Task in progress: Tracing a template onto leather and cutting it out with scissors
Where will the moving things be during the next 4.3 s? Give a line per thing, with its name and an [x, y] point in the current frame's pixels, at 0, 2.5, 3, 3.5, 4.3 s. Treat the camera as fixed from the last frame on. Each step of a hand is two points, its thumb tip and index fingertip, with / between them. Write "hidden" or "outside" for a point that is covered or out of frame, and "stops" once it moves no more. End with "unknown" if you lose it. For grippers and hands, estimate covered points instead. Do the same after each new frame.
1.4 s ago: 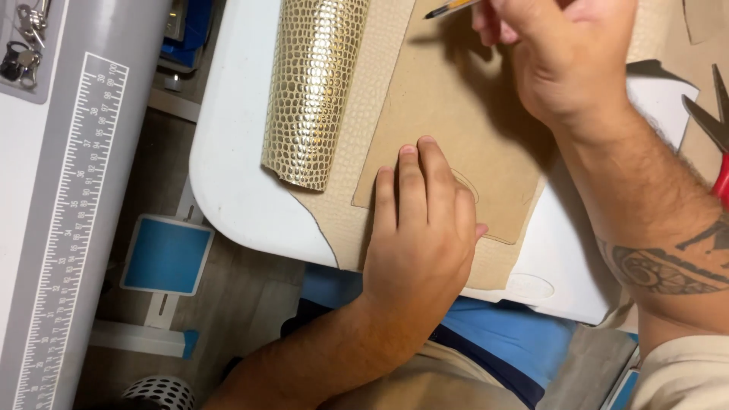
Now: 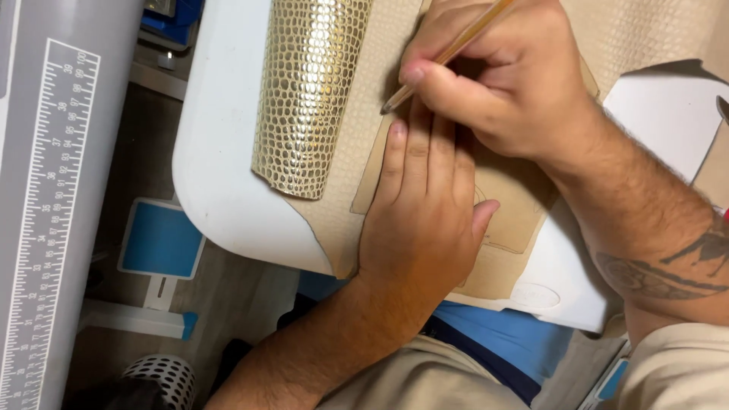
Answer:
orange ballpoint pen: [453, 48] hidden hidden outside outside
left hand: [497, 212]/[456, 147] [529, 127]/[487, 21] [529, 126]/[487, 19] [536, 129]/[481, 58] [529, 132]/[482, 78]

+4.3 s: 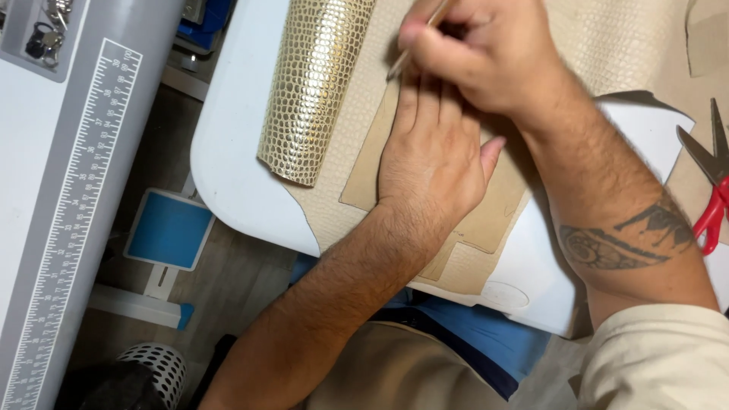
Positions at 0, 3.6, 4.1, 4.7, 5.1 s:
orange ballpoint pen: [426, 27] hidden hidden [567, 26] [561, 11]
left hand: [502, 144]/[465, 95] [518, 129]/[474, 69] [526, 128]/[476, 63] [531, 131]/[491, 35] [526, 131]/[485, 34]

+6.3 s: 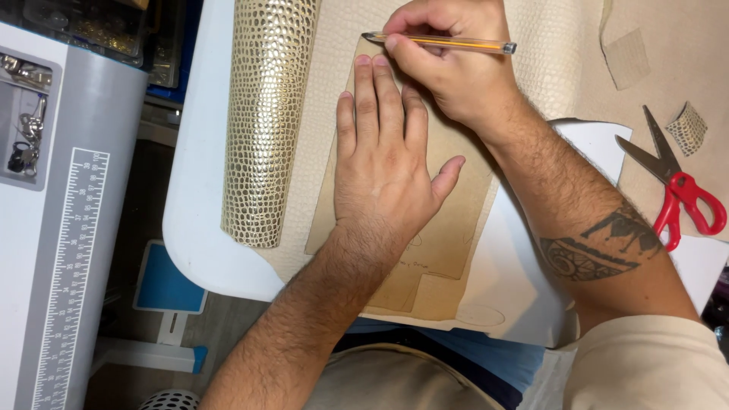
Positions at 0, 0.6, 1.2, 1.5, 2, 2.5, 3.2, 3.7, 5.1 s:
orange ballpoint pen: [440, 42] [505, 71] [589, 186] [586, 186] [589, 179] [567, 138] [544, 129] [535, 117] outside
left hand: [460, 157]/[404, 77] [465, 159]/[420, 86] [472, 159]/[460, 108] [460, 154]/[504, 133] [476, 159]/[509, 133] [471, 190]/[500, 139] [471, 194]/[495, 144] [470, 192]/[491, 145] [478, 202]/[495, 147]
right hand: [394, 34]/[390, 39] [457, 49]/[447, 49] [549, 164]/[547, 173] [545, 166]/[548, 169] [546, 157]/[547, 159] [519, 120]/[523, 122] [500, 113]/[502, 115] [483, 96]/[487, 102] [691, 225]/[690, 209]

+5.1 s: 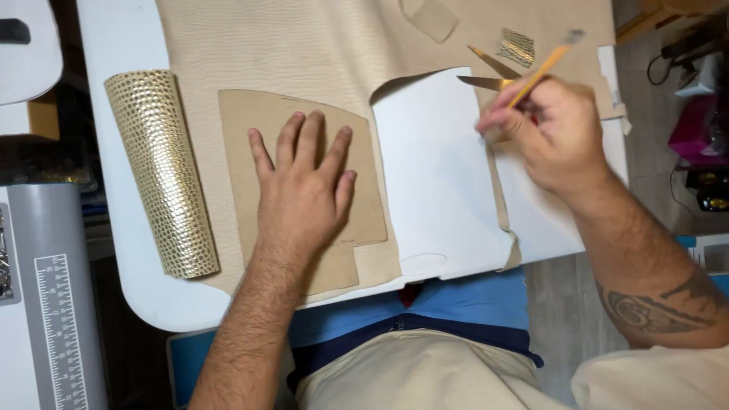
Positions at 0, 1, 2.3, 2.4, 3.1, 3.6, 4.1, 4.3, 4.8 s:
orange ballpoint pen: [533, 80] [468, 204] [468, 204] [468, 204] [468, 204] [468, 204] hidden hidden hidden
brown cardboard template: [302, 191] [311, 239] [528, 157] [552, 148] hidden hidden hidden hidden hidden
red-handled scissors: [496, 77] [552, 117] [598, 325] [577, 333] [462, 367] [423, 321] [419, 313] [418, 317] [414, 306]
crocodile-textured leather sheet: [330, 57] [330, 57] [330, 57] [330, 57] [279, 221] [286, 227] [294, 240] stops
left hand: [354, 173]/[344, 127] [332, 290]/[274, 264] unknown
right hand: [484, 118]/[485, 107] [586, 172]/[585, 131] [610, 401]/[564, 334] [579, 393]/[547, 345] [459, 408]/[464, 399] [411, 358]/[418, 353] [407, 338]/[416, 336] [410, 339]/[413, 336] [405, 335]/[416, 337]

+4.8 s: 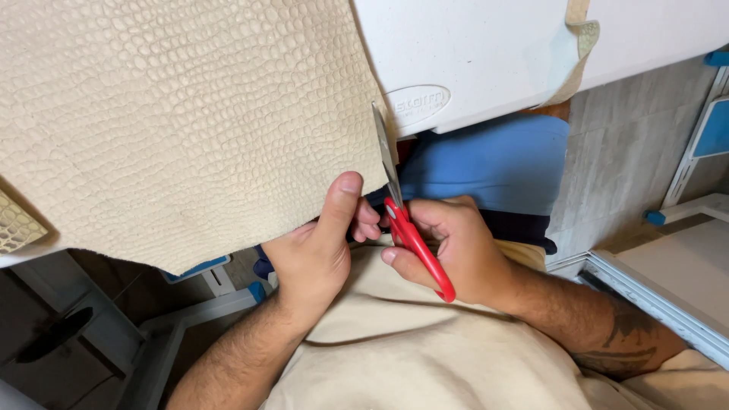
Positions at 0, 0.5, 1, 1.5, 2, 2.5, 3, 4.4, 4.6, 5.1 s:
red-handled scissors: [396, 205] [391, 194] [390, 188] [392, 191] [394, 179] [396, 180] [392, 169] [383, 129] [379, 114] [384, 128]
crocodile-textured leather sheet: [194, 125] [193, 127] [188, 113] [197, 106] [192, 102] [186, 99] [179, 93] [159, 69] [154, 67] [154, 61]
left hand: [355, 178]/[369, 217] [357, 180]/[369, 219] [357, 182]/[358, 221] [355, 180]/[355, 218] [357, 184]/[352, 213] [358, 191]/[344, 193] [356, 193]/[332, 172] [349, 199]/[321, 160] [352, 201]/[328, 155] [355, 196]/[328, 161]
right hand: [384, 252]/[400, 250] [366, 242]/[386, 236] [370, 224]/[388, 225] [382, 220]/[388, 219] [382, 218]/[397, 218] [379, 210]/[396, 218] [379, 221]/[394, 220] [378, 192]/[427, 187] [366, 178]/[426, 172] [369, 176]/[412, 182]

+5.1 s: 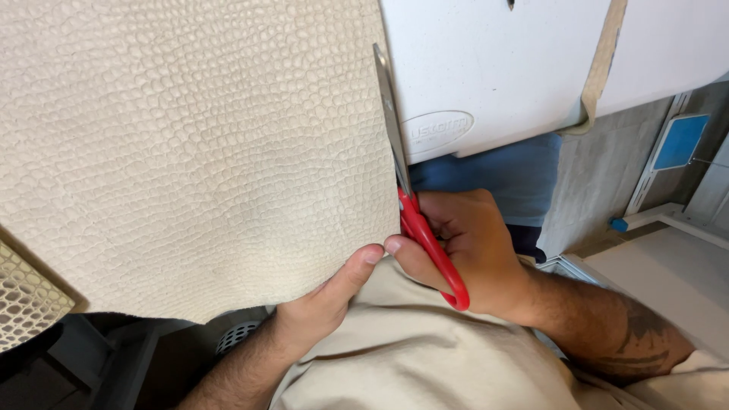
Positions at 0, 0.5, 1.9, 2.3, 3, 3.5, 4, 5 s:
red-handled scissors: [407, 196] [404, 194] [406, 158] [405, 145] [406, 152] [409, 123] [411, 121] [412, 79]
crocodile-textured leather sheet: [211, 157] [197, 146] [196, 136] [194, 133] [191, 124] [189, 119] [193, 125] [190, 115]
left hand: [371, 252]/[348, 218] [365, 254]/[342, 212] [375, 280]/[352, 206] [382, 278]/[349, 200] [375, 270]/[341, 205] [387, 301]/[371, 213] [387, 299]/[375, 225] [386, 304]/[373, 223]
right hand: [390, 240]/[431, 250] [393, 254]/[437, 252] [395, 228]/[451, 222] [383, 207]/[432, 220] [386, 205]/[434, 228] [399, 200]/[440, 215] [394, 181]/[430, 211] [392, 162]/[426, 195]

